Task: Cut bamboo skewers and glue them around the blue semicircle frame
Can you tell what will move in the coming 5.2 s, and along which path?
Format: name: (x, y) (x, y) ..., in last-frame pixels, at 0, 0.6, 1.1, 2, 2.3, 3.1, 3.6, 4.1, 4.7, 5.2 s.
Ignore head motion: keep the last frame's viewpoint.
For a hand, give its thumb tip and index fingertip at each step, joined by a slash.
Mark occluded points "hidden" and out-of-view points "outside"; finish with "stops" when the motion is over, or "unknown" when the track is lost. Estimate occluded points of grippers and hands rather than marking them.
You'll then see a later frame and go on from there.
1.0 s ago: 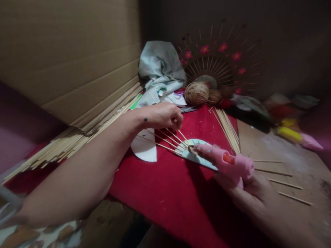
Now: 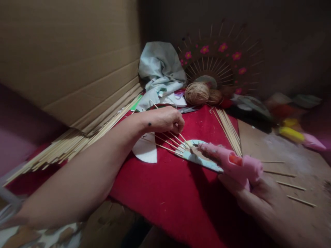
pink hot glue gun: (235, 166) (234, 166) (233, 167) (233, 165) (232, 165) (230, 166) (228, 165) (226, 166) stops
left hand: (178, 132)/(174, 135) (178, 132)/(174, 137) (176, 119)/(178, 122) (179, 133)/(180, 138) (180, 132)/(177, 139) (181, 132)/(177, 140) (181, 133)/(177, 140) (182, 134)/(178, 140) (184, 137)/(181, 141) (185, 139)/(181, 143)
right hand: (225, 171)/(208, 150) (225, 172)/(205, 152) (221, 176)/(208, 151) (222, 174)/(209, 149) (223, 173)/(209, 149) (222, 173)/(208, 149) (218, 174)/(206, 149) (216, 172)/(206, 148) (216, 172)/(201, 151) (216, 174)/(205, 151)

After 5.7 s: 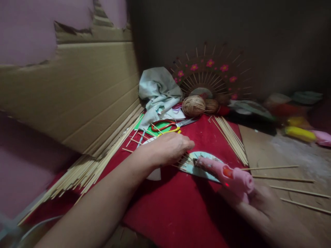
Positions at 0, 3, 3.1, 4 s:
pink hot glue gun: (229, 177) (306, 182) (308, 182) hidden
bamboo skewer: hidden (189, 126) (186, 126) (167, 130)
left hand: (184, 150)/(184, 155) (196, 130)/(191, 133) (193, 131)/(188, 134) (174, 135)/(172, 137)

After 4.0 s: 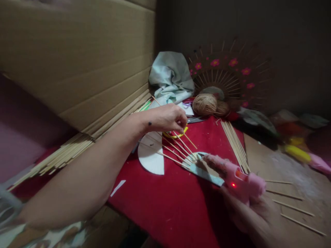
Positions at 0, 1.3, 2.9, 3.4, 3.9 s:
pink hot glue gun: hidden (237, 182) (276, 194) (271, 194) (266, 193)
bamboo skewer: (176, 124) (177, 128) (183, 134) stops
left hand: (182, 132)/(180, 133) (183, 136)/(180, 136) (187, 137)/(185, 142) (189, 136)/(182, 141) (190, 137)/(184, 144)

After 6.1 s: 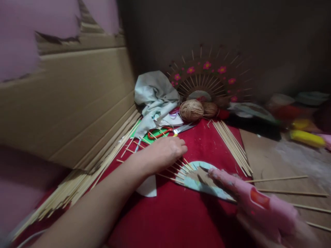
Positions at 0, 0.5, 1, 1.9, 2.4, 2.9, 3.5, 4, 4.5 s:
pink hot glue gun: hidden (252, 201) (252, 200) (254, 202) (253, 202) (254, 203) (251, 201) (295, 208) outside
left hand: (181, 153)/(179, 157) (182, 157)/(180, 161) (177, 148)/(174, 153) (189, 157)/(183, 161) (189, 158)/(181, 163) (188, 157)/(180, 162) (187, 158)/(179, 163) (187, 158)/(180, 163) (187, 142)/(187, 145)

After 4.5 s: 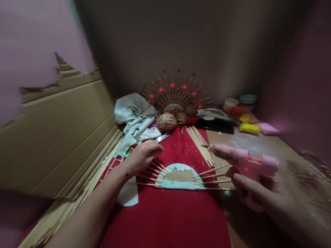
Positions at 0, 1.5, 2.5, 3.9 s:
pink hot glue gun: (248, 163) (240, 167) (192, 181) (187, 180)
bamboo skewer: hidden (157, 142) (151, 151) (152, 154)
left hand: (160, 151)/(162, 154) (166, 146)/(164, 153) (160, 161)/(157, 162) (160, 161)/(157, 162)
right hand: (234, 170)/(221, 146) (225, 175)/(213, 152) (183, 190)/(176, 171) (180, 188)/(172, 172)

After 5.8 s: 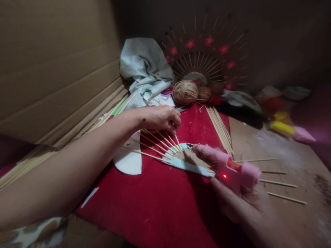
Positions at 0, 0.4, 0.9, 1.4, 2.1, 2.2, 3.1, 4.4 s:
pink hot glue gun: hidden (229, 170) (228, 171) (238, 174) (235, 175) (236, 175) (235, 176) (238, 176)
left hand: (175, 134)/(174, 135) (175, 134)/(175, 135) (176, 135)/(175, 136) (162, 99)/(163, 101) (172, 125)/(167, 131) (173, 125)/(167, 132) (165, 108)/(168, 112) (180, 143)/(174, 142)

